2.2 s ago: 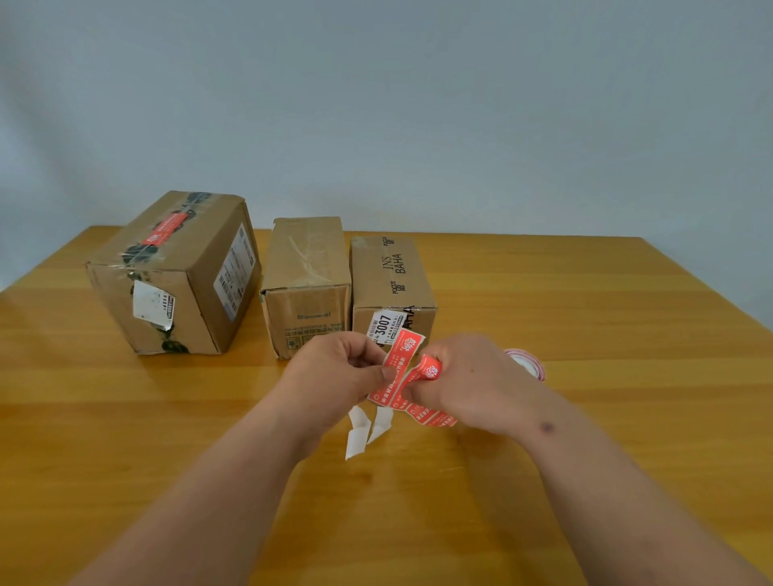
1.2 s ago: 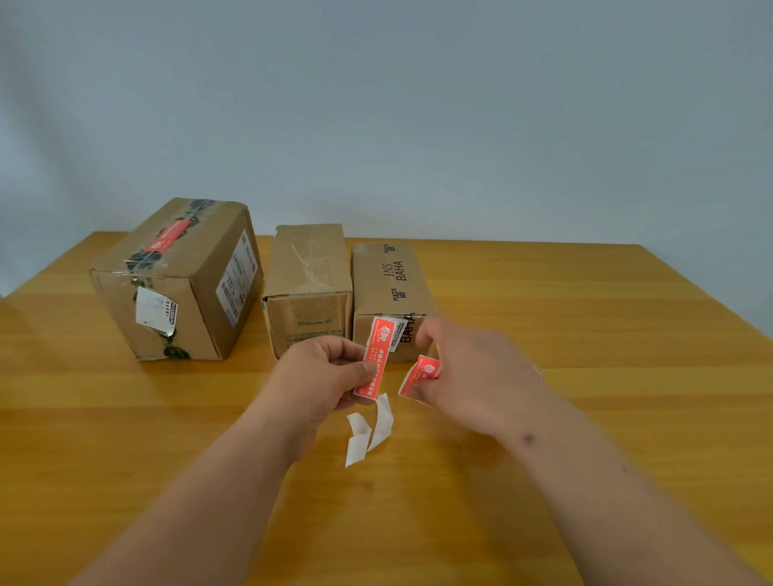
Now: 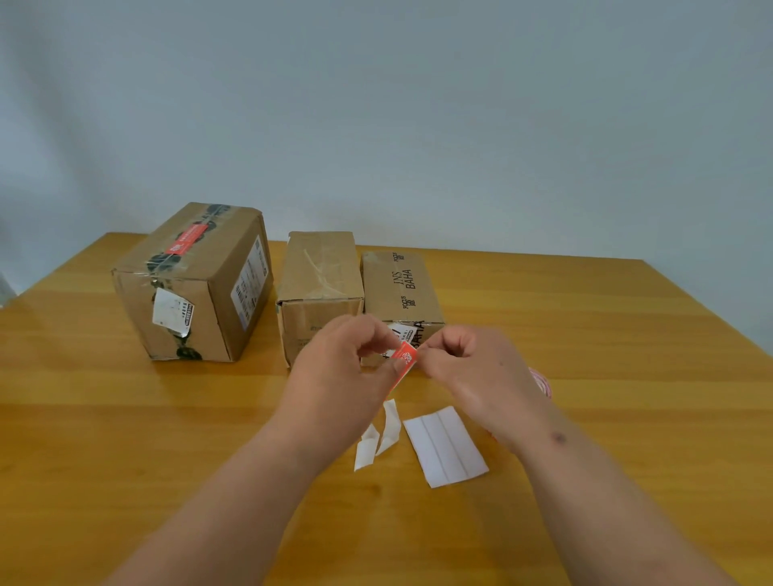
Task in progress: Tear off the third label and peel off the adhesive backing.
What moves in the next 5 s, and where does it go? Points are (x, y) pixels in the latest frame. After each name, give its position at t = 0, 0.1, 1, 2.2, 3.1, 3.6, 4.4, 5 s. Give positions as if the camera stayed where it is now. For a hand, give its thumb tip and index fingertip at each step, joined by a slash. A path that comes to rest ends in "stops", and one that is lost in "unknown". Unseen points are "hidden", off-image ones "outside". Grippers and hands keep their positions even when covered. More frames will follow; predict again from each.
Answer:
red label sticker: (402, 362) (410, 357) (392, 387) (391, 388) (389, 381) (400, 383) (338, 331) (341, 350)
left hand: (408, 355)/(405, 342) (408, 357)/(417, 355) (409, 357)/(410, 355) (402, 354)/(404, 358) (392, 341)/(403, 353) (392, 348)/(403, 359) (300, 321)/(315, 315) (320, 327)/(333, 330)
right hand: (418, 349)/(419, 369) (414, 351)/(411, 369) (408, 350)/(408, 373) (400, 353)/(403, 373) (401, 356)/(410, 376) (398, 352)/(408, 373) (443, 360)/(447, 383) (380, 340)/(363, 362)

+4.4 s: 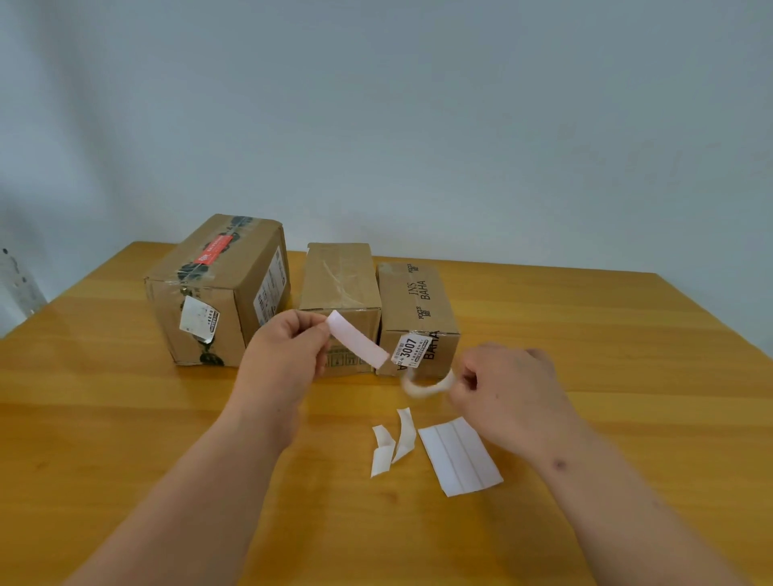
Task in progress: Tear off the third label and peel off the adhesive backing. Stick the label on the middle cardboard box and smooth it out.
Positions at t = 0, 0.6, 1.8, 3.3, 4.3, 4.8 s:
brown HYNAUT cardboard box: (341, 302) (341, 302) (341, 302) (308, 324) (305, 396) (308, 399)
red label sticker: (358, 340) (362, 358) (374, 364) (342, 269) (298, 334) (294, 349)
white backing paper strip: (425, 388) hidden (448, 459) hidden hidden hidden
left hand: (322, 330)/(336, 324) (342, 335)/(355, 339) (363, 364)/(373, 339) (306, 299)/(263, 288) (236, 311)/(265, 312) (276, 344)/(263, 369)
right hand: (460, 370)/(464, 392) (399, 349)/(382, 370) (380, 356)/(377, 357) (353, 310)/(351, 277) (323, 309)/(312, 318) (316, 318)/(304, 331)

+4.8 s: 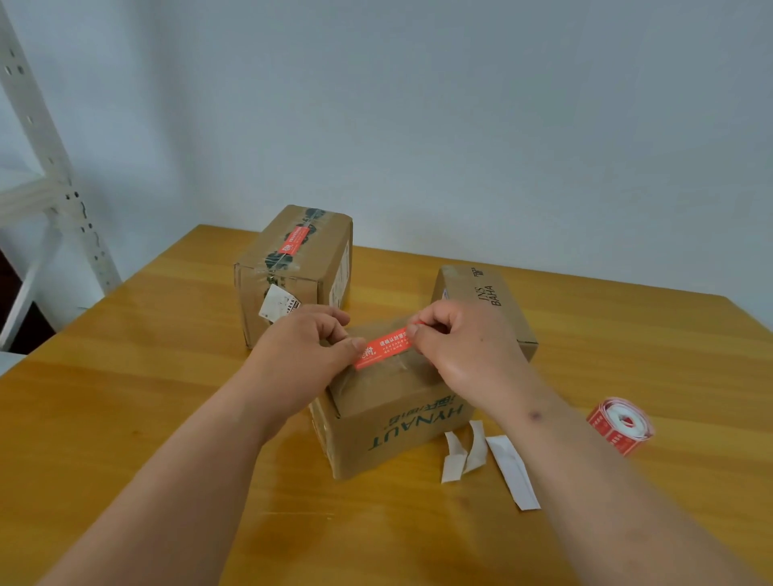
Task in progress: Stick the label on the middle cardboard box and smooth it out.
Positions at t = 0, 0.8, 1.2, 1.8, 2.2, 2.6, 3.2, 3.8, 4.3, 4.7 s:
left hand: (366, 340)/(355, 363) (357, 345)/(340, 362) (363, 345)/(346, 360) (366, 341)/(349, 356) (352, 343)/(346, 326) (400, 347)/(362, 322) (380, 342)/(358, 318) (351, 360)/(355, 316) (349, 359)/(344, 315) (346, 331)/(309, 317)
right hand: (408, 318)/(396, 330) (408, 326)/(397, 300) (401, 330)/(390, 309) (399, 328)/(396, 299) (413, 318)/(416, 301) (389, 344)/(408, 301) (399, 326)/(415, 317) (436, 328)/(420, 321) (438, 340)/(436, 325) (423, 397)/(433, 324)

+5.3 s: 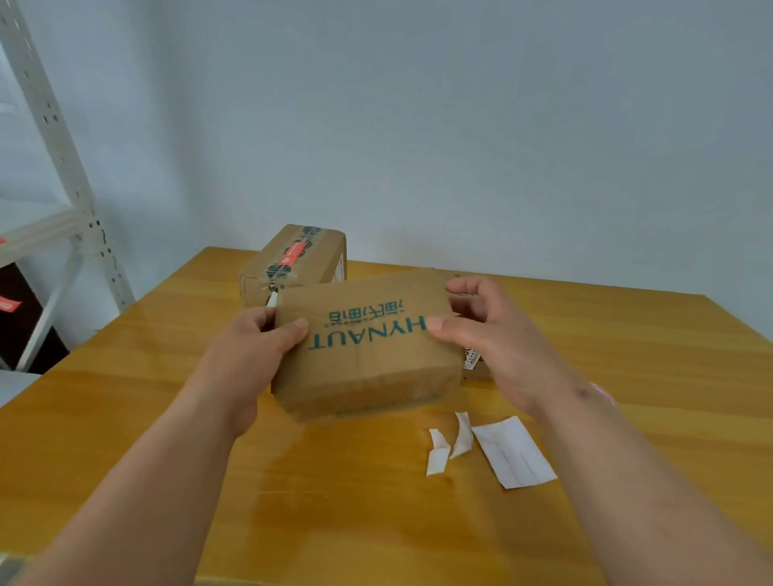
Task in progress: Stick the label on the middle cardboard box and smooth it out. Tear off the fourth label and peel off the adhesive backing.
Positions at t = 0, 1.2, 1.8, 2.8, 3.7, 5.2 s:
brown HYNAUT cardboard box: (366, 344) (376, 359) (369, 359) stops
sheet of red labels with white back: (515, 452) (515, 452) (515, 452) (482, 443) (493, 426) (489, 428)
left hand: (305, 321)/(302, 310) (350, 329)/(333, 299) (497, 366)/(509, 357) (478, 396)/(489, 389) (472, 404)/(481, 397) (487, 393)/(477, 396)
right hand: (422, 320)/(440, 283) (440, 326)/(439, 315) (550, 364)/(540, 360) (495, 453)/(495, 445) (512, 425)/(507, 422) (493, 399)/(494, 397)

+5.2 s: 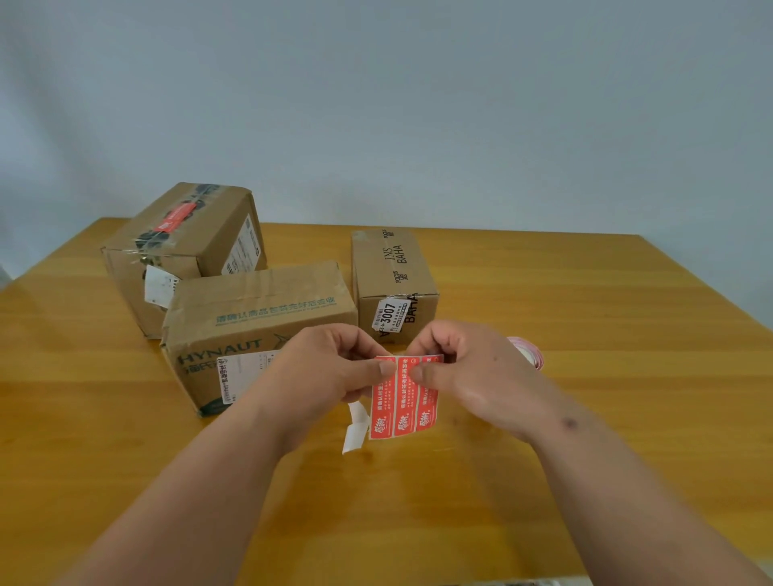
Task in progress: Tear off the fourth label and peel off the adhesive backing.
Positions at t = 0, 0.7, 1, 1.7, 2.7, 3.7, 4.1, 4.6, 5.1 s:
sheet of red labels with white back: (408, 396) (402, 408) (401, 407) (403, 409) (406, 411) (410, 388) (411, 384) (416, 380) (420, 375)
red label sticker: (383, 398) (381, 408) (378, 407) (381, 408) (384, 409) (387, 388) (390, 378) (392, 371) (391, 367)
left hand: (397, 361)/(387, 365) (394, 353)/(388, 377) (400, 351)/(386, 378) (401, 347)/(391, 375) (404, 351)/(391, 377) (407, 349)/(402, 375) (416, 337)/(406, 363) (407, 339)/(404, 363) (401, 334)/(402, 357)
right hand: (404, 367)/(404, 365) (390, 365)/(412, 379) (392, 367)/(415, 379) (394, 366)/(416, 378) (402, 366)/(426, 379) (404, 374)/(432, 382) (404, 385)/(423, 378) (412, 372)/(440, 382) (401, 373)/(423, 370)

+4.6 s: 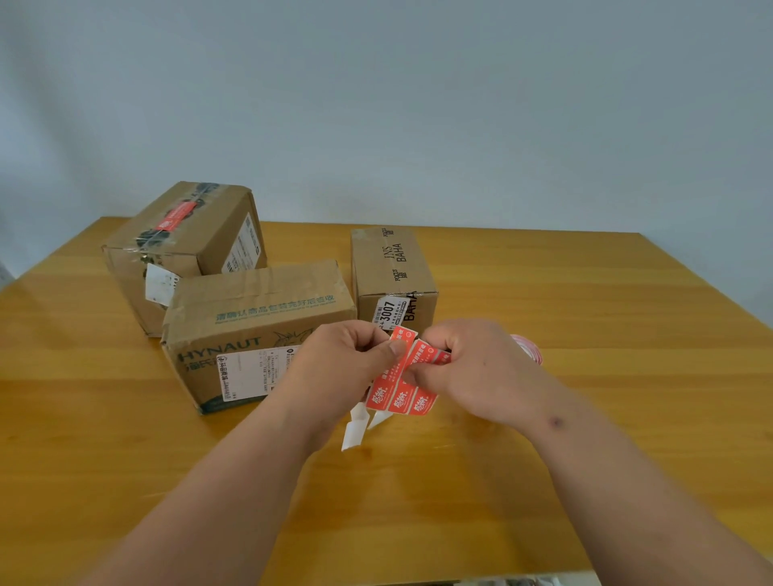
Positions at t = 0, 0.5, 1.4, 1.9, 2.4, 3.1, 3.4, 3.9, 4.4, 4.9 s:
sheet of red labels with white back: (414, 377) (418, 372) (426, 372) (433, 365) (432, 366) (438, 356) (433, 371) (403, 370) stops
red label sticker: (390, 369) (389, 365) (395, 360) (399, 352) (397, 344) (382, 328) (384, 332) (391, 346) (408, 337) (382, 345)
left hand: (405, 336)/(402, 361) (400, 332)/(401, 354) (403, 337)/(404, 359) (406, 345)/(404, 361) (403, 340)/(402, 355) (385, 325)/(388, 334) (389, 331)/(390, 335) (397, 342)/(392, 351) (381, 366)/(387, 378) (355, 383)/(365, 392)
right hand: (410, 369)/(438, 379) (399, 370)/(421, 368) (403, 370)/(433, 379) (405, 362)/(411, 356) (408, 365)/(415, 361) (417, 360)/(421, 347) (415, 376)/(427, 345) (428, 307)/(421, 318) (430, 308)/(425, 318) (405, 316)/(401, 327)

